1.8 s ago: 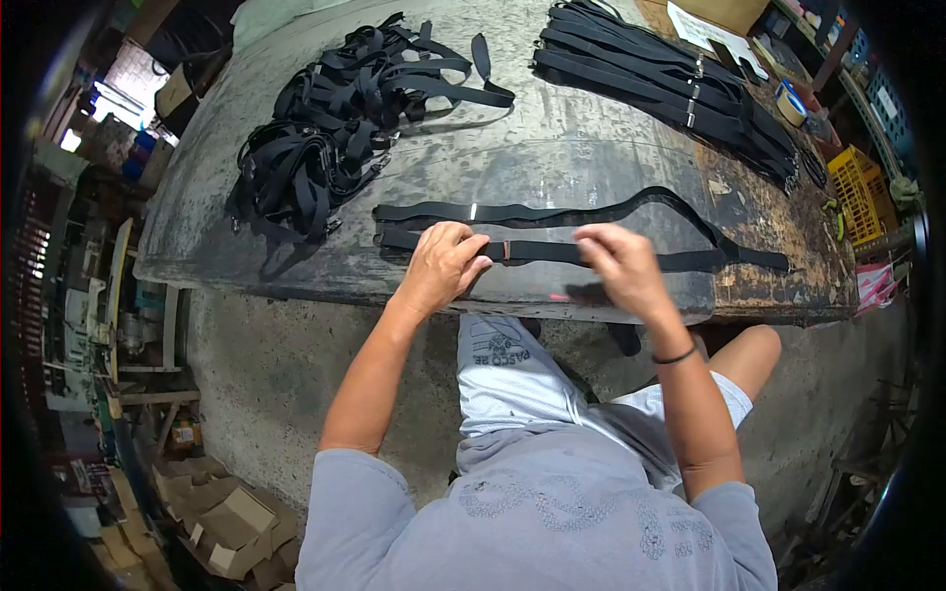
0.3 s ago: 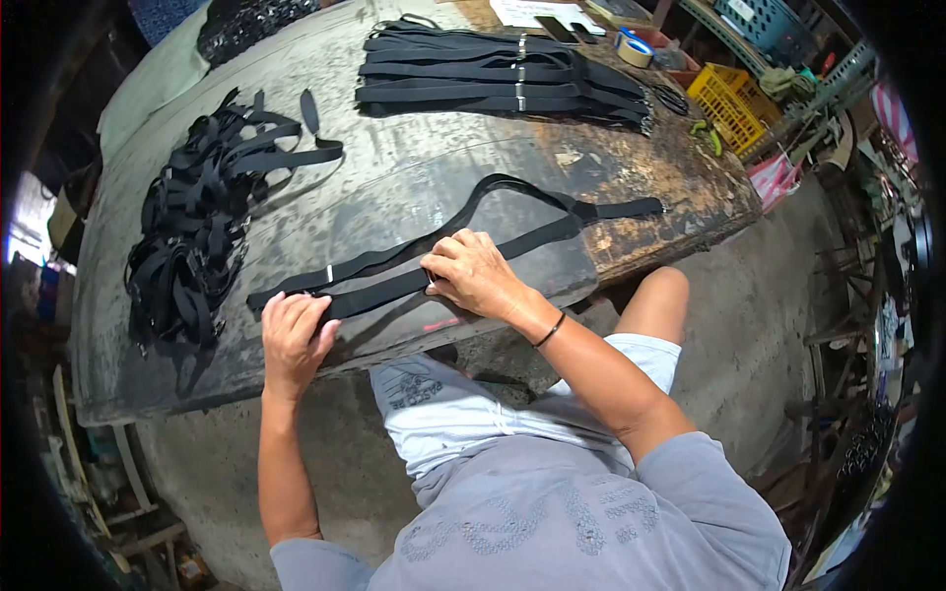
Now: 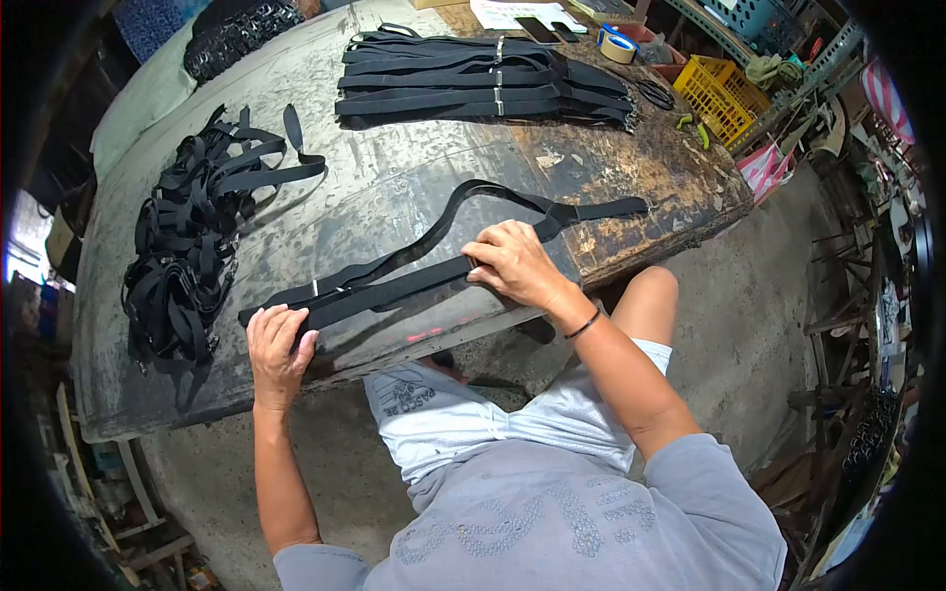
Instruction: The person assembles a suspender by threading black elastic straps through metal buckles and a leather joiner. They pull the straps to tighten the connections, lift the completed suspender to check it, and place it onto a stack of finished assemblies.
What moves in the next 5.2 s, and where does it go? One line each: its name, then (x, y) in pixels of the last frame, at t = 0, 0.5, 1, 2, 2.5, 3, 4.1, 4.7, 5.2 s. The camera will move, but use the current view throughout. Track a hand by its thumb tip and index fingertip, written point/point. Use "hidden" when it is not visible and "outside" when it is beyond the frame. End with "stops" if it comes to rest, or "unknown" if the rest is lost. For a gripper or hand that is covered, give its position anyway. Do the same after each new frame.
black elastic Y-shaped suspender: (451, 270) (474, 259) (489, 254) (490, 256) (494, 255) (505, 249) (494, 252) (499, 251) (484, 258)
left hand: (312, 335)/(302, 312) (311, 331)/(303, 307) (488, 272)/(483, 242) (484, 272)/(483, 245) (485, 272)/(483, 246) (497, 266)/(496, 239) (499, 262)/(492, 239) (498, 252)/(492, 247) (452, 284)/(453, 250)
right hand: (473, 276)/(468, 253) (497, 268)/(495, 245) (498, 267)/(495, 239) (504, 266)/(502, 244) (507, 264)/(502, 243) (568, 218)/(563, 199) (511, 253)/(512, 245) (510, 252)/(512, 247) (525, 249)/(533, 244)

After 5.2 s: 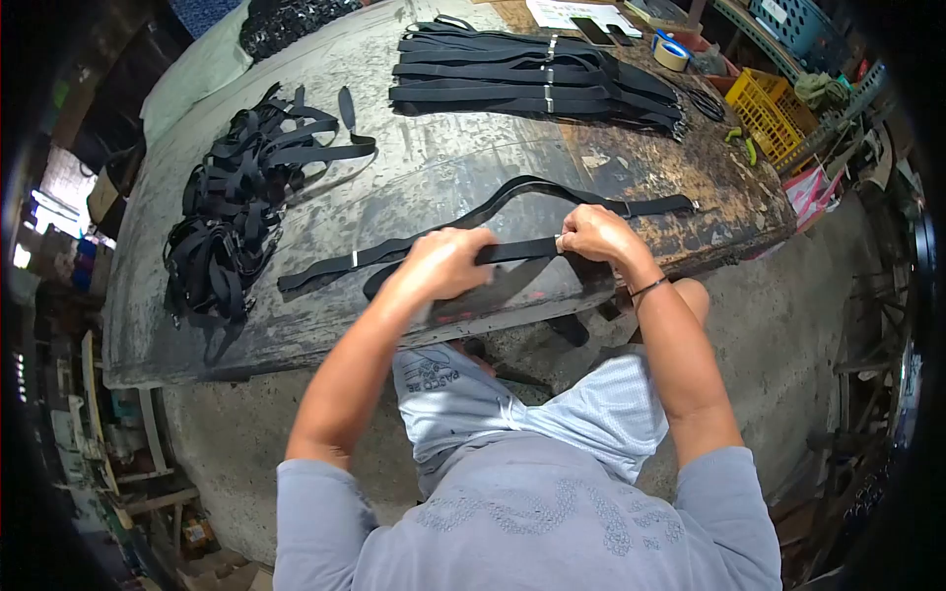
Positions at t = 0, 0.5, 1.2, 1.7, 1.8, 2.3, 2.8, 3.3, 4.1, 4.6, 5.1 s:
black elastic Y-shaped suspender: (520, 250) (501, 256) (455, 288) (456, 301) (445, 309) (470, 281) (512, 267) (492, 272) (445, 209) (441, 209) (448, 217)
left hand: (486, 271)/(490, 238) (446, 280)/(451, 249) (358, 343)/(355, 337) (347, 357)/(340, 353) (320, 370)/(317, 367) (340, 309)/(332, 313) (336, 271)/(329, 258) (336, 275)/(325, 250) (366, 284)/(353, 251) (360, 275)/(346, 240) (341, 263)/(330, 235)
right hand: (562, 245)/(571, 241) (569, 210)/(579, 209) (516, 213)/(530, 173) (524, 206)/(537, 168) (528, 203)/(540, 168) (521, 208)/(542, 169) (650, 196)/(664, 174) (653, 203)/(671, 180) (388, 253)/(388, 243) (383, 261)/(372, 228) (368, 263)/(358, 227)

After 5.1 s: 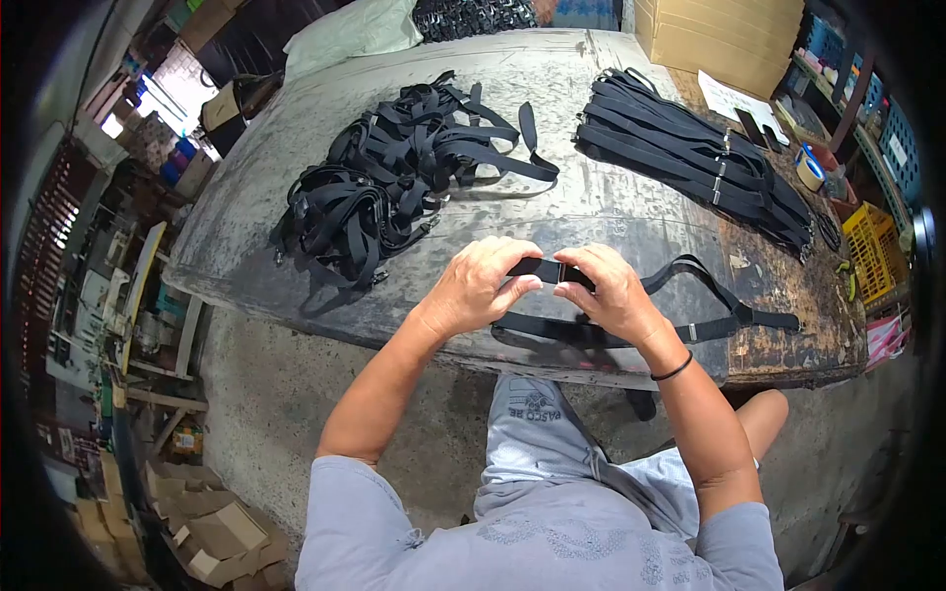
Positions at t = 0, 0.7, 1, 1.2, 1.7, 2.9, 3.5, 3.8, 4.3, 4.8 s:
black elastic Y-shaped suspender: (650, 282) (660, 280) (677, 280) (637, 261) (638, 261) (696, 282) (696, 283) (697, 286) stops
left hand: (537, 285)/(534, 254) (536, 276)/(540, 247) (491, 243)/(496, 213) (480, 241)/(485, 217) (622, 271)/(632, 245) (684, 289)/(693, 272) (681, 289)/(691, 275) (680, 287)/(695, 273) (693, 292)/(706, 271) (696, 293)/(704, 277)
right hand: (558, 293)/(561, 257) (553, 274)/(560, 243) (598, 267)/(602, 244) (641, 273)/(646, 258) (643, 274)/(648, 256) (742, 290)/(746, 274) (763, 322)/(772, 313) stops

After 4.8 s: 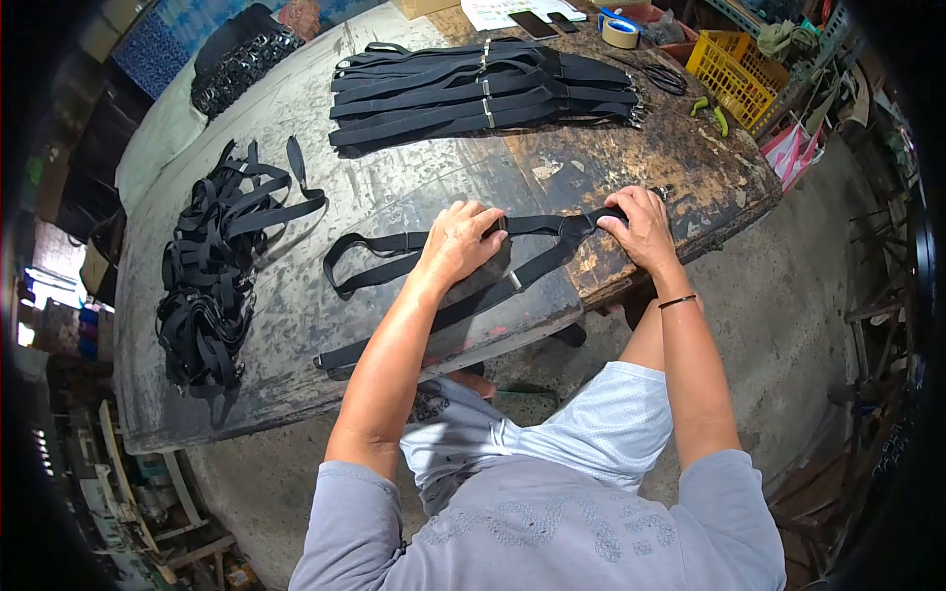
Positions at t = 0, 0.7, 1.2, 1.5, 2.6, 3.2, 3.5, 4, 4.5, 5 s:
left hand: (499, 235)/(500, 213) (495, 237)/(499, 214) (496, 238)/(494, 214) (499, 234)/(491, 214) (512, 234)/(503, 206) (505, 225)/(505, 200) (497, 219)/(498, 209) (496, 220)/(496, 220) (505, 218)/(495, 219) (472, 261)/(466, 233)
right hand: (604, 222)/(612, 203) (604, 221)/(612, 203) (507, 232)/(509, 218) (506, 229)/(512, 221) (516, 220)/(518, 224) (514, 218)/(519, 219) (511, 217)/(520, 216) (514, 222)/(520, 218) (514, 220)/(518, 219) (521, 226)/(540, 217)

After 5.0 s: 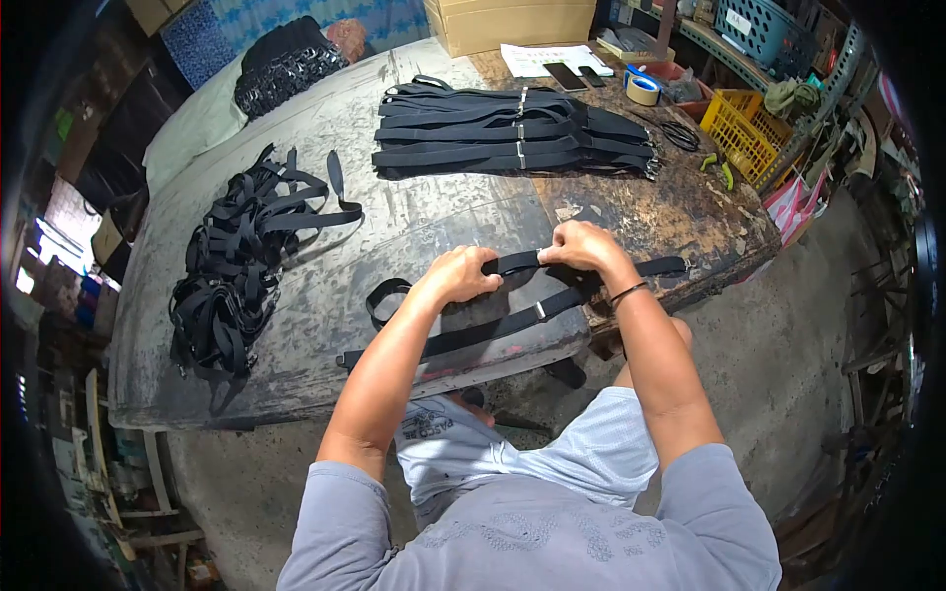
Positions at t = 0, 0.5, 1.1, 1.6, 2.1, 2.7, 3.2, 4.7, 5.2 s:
black elastic Y-shaped suspender: (520, 262) (497, 272) (456, 294) (392, 332) (371, 351) (484, 282) (506, 271) (185, 138) (307, 273)
left hand: (496, 284)/(492, 260) (477, 288)/(478, 262) (381, 331)/(383, 310) (361, 374)/(354, 369) (196, 422)/(197, 431) (339, 327)/(325, 305) (374, 294)/(364, 271) unknown
right hand: (543, 258)/(560, 252) (497, 223)/(515, 198) (501, 227)/(515, 205) unknown

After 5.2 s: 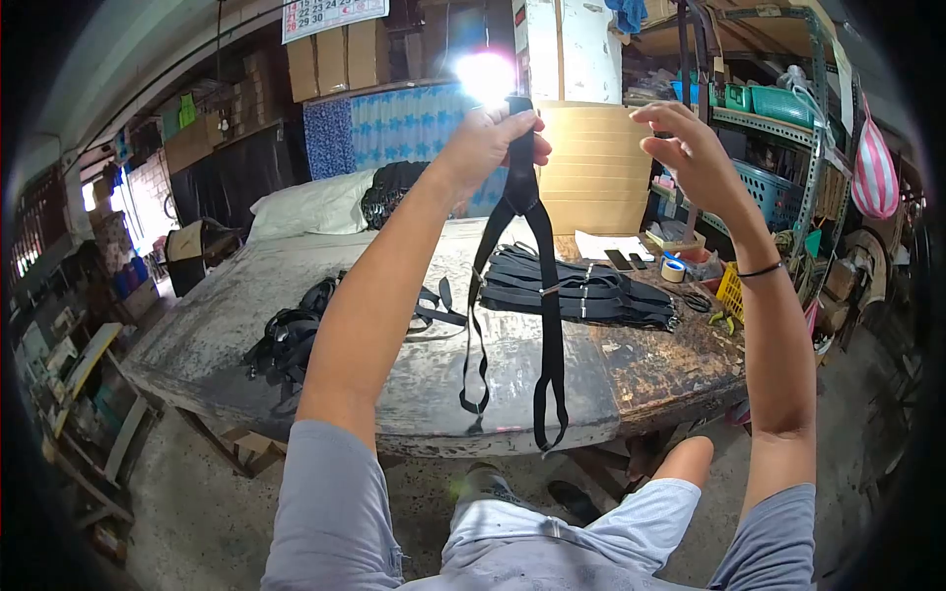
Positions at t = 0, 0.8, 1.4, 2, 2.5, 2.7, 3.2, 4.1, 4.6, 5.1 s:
black elastic Y-shaped suspender: (547, 266) (504, 267) (611, 276) (675, 373) (662, 370) (643, 348) (620, 348) (583, 279) stops
left hand: (531, 114)/(540, 127) (553, 112)/(559, 128) (623, 290)/(642, 292) (578, 467)/(585, 470) (529, 425)/(536, 423) (532, 380)/(522, 385) (511, 360)/(505, 364) (493, 258)/(487, 253) (498, 272)/(500, 248) (539, 496)/(540, 485)
right hand: (645, 141)/(637, 117) (589, 112)/(558, 70) (610, 162)/(599, 149) (773, 245)/(754, 226) (764, 298)/(756, 285) (751, 304)/(748, 295) (740, 313)/(735, 306) (672, 287)/(663, 281) (702, 294)/(703, 274) (694, 431)/(696, 428)

